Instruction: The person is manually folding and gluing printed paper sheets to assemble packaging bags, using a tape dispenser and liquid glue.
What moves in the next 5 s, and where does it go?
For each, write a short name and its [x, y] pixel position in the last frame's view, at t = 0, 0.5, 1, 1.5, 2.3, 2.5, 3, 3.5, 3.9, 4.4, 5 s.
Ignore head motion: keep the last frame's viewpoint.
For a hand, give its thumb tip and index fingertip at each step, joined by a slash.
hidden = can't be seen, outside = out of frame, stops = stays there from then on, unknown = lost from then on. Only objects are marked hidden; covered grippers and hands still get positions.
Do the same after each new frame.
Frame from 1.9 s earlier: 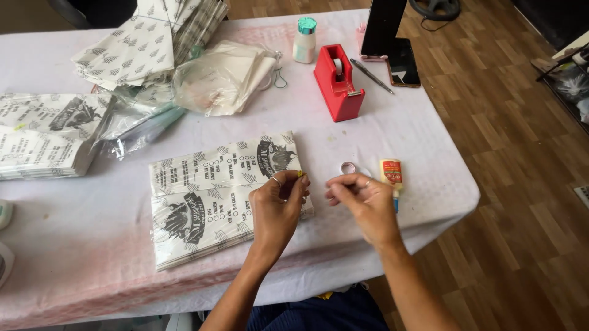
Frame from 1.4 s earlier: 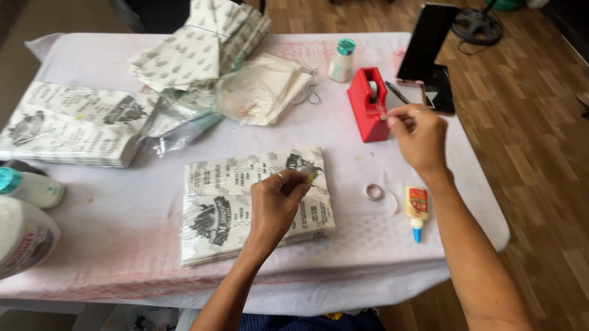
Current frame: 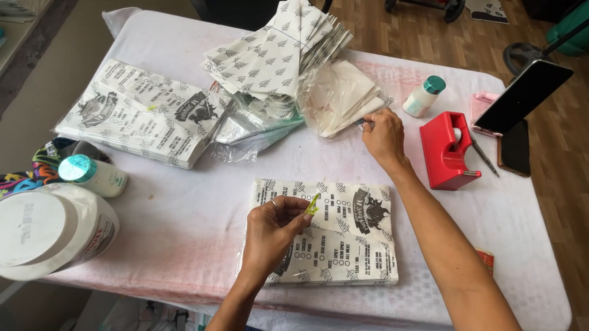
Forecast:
blue and white scissors: [362, 123] [375, 140] [375, 138] [391, 148] [436, 185] [444, 192] [384, 282] [352, 284] [347, 277] [348, 280] [400, 167]
yellow label strip: [313, 204] [316, 207] [268, 155] [266, 156] [267, 155] [267, 150] [268, 156] stops
left hand: [312, 215]/[309, 206] [310, 217]/[311, 206] [259, 145]/[266, 143] [260, 146]/[264, 137] [260, 153]/[261, 155] [261, 150]/[258, 153] [331, 227]/[333, 222] [331, 253]/[338, 246] [335, 256]/[338, 248] [330, 252]/[332, 246] [337, 229]/[337, 232]
right hand: [368, 122]/[367, 117] [378, 145]/[380, 140] [383, 138]/[384, 137] [395, 155]/[397, 155] [434, 211]/[426, 202] [435, 223]/[432, 218] [386, 300]/[380, 297] [352, 304]/[351, 306] [344, 295]/[345, 298] [345, 299]/[345, 301] [403, 186]/[408, 186]

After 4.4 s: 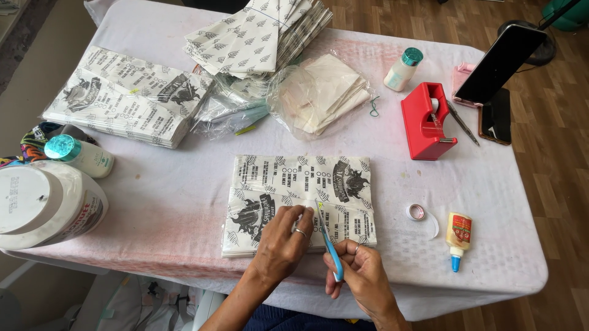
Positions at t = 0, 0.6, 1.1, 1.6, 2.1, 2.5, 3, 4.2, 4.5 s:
blue and white scissors: [329, 243] [378, 136] [367, 116] [366, 116] [365, 114] [363, 109] [370, 118] stops
small yellow label piece: [320, 206] hidden hidden hidden hidden hidden hidden [304, 193] [307, 193]
left hand: [309, 215]/[309, 208] [318, 197]/[318, 200] [260, 121]/[262, 124] [254, 116]/[258, 115] [252, 119]/[257, 117] [258, 117]/[262, 117] [288, 157]/[294, 158] [299, 193]/[299, 187] [304, 195]/[303, 190]
right hand: [326, 260]/[326, 263] [381, 153]/[386, 154] [375, 128]/[382, 125] [375, 127]/[378, 128] [374, 127]/[378, 124] [351, 129]/[352, 125] [294, 156]/[295, 158] [336, 166]/[334, 164] [450, 124]/[450, 123]

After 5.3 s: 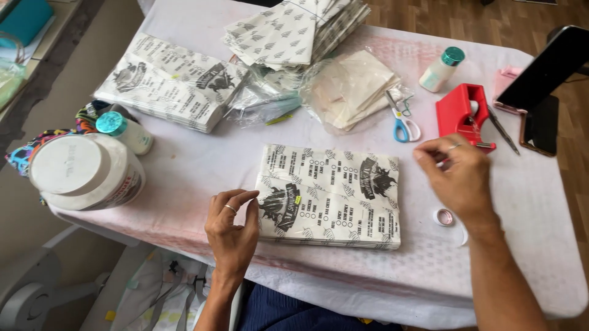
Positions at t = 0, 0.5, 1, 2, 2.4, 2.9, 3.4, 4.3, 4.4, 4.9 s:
plastic-wrapped pack of printed paper bags: [329, 196] [329, 196] [328, 195] [315, 214] [315, 212] [314, 212] [316, 213] [318, 212] [319, 210] [326, 196]
small yellow label piece: [297, 200] [298, 198] [305, 199] [322, 201] [323, 200] [322, 201] [321, 202] hidden hidden hidden
left hand: [254, 199]/[257, 193] [294, 200]/[291, 196] [315, 189]/[316, 189] [314, 197]/[319, 193] [301, 191]/[316, 189] [300, 192]/[309, 186] [305, 196]/[311, 192] [328, 230]/[314, 194] [332, 226]/[317, 191] [344, 216]/[325, 180]
right hand: [420, 150]/[422, 148] [422, 165]/[421, 163] [397, 179]/[396, 174] [358, 222]/[357, 213] [332, 204]/[333, 201] [327, 201]/[318, 199] [323, 202]/[320, 198] [348, 195]/[348, 197] [351, 195]/[350, 198] [339, 189]/[339, 190]

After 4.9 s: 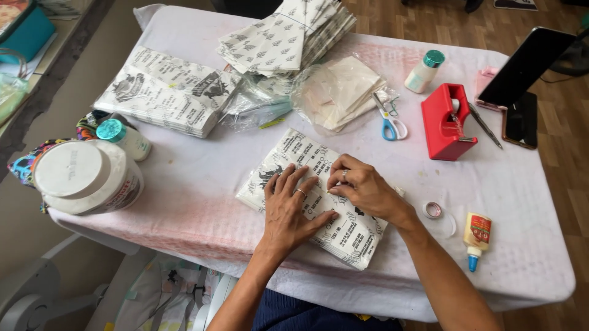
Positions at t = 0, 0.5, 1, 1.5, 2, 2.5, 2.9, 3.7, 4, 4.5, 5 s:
plastic-wrapped pack of printed paper bags: [319, 197] [317, 196] [316, 194] [316, 194] [316, 194] [316, 194] [316, 194] [317, 196] [319, 198] [286, 158] [172, 62]
small yellow label piece: hidden [326, 193] [326, 193] [326, 193] [326, 193] [326, 193] [326, 193] [326, 193] [326, 193] [296, 164] [178, 58]
piece of clear tape: hidden hidden hidden [467, 143] [476, 166] [379, 176] [329, 191] hidden hidden hidden hidden
left hand: [337, 213]/[317, 180] [337, 213]/[316, 174] [435, 161]/[435, 139] [445, 145]/[446, 137] [444, 147]/[447, 124] [377, 180]/[367, 171] [324, 191]/[311, 175] [287, 203]/[274, 185] [297, 228]/[289, 243] [276, 213]/[254, 209] [179, 103]/[153, 105]
right hand: [330, 188]/[330, 189] [395, 157]/[393, 158] [459, 127]/[461, 135] [473, 147]/[470, 153] [476, 170]/[477, 170] [386, 174]/[387, 174] [335, 189]/[333, 179] [352, 190]/[359, 175] [361, 178]/[366, 177] [342, 139]/[344, 137] [213, 32]/[220, 37]

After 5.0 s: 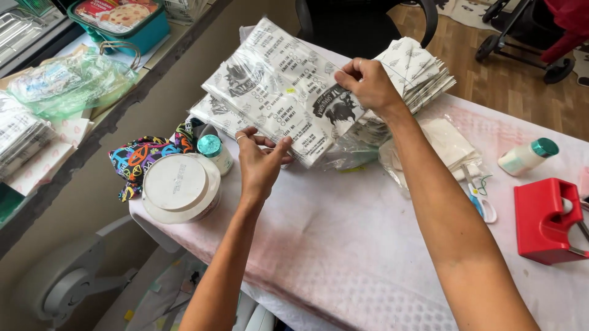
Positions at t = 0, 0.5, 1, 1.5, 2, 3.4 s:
plastic-wrapped pack of printed paper bags: [283, 92] [280, 70] [263, 99] [253, 106] [254, 106] [285, 43]
plastic-wrapped pack of printed paper bags: [219, 116] [219, 116] [219, 116] [219, 116] [219, 116] [324, 54]
small yellow label piece: [290, 90] [278, 68] hidden hidden hidden hidden
bunch of clear plastic sleeves: [348, 154] [348, 154] [348, 154] [348, 154] [348, 154] [324, 136]
left hand: [286, 136]/[257, 129] [277, 119]/[261, 107] [268, 141]/[245, 145] [281, 133]/[241, 136] [279, 135]/[241, 144] [284, 49]/[276, 52]
right hand: [334, 75]/[338, 80] [316, 42]/[327, 43] [297, 103]/[296, 97] [281, 126]/[290, 101] [299, 102]/[309, 92] [356, 175]/[352, 149]

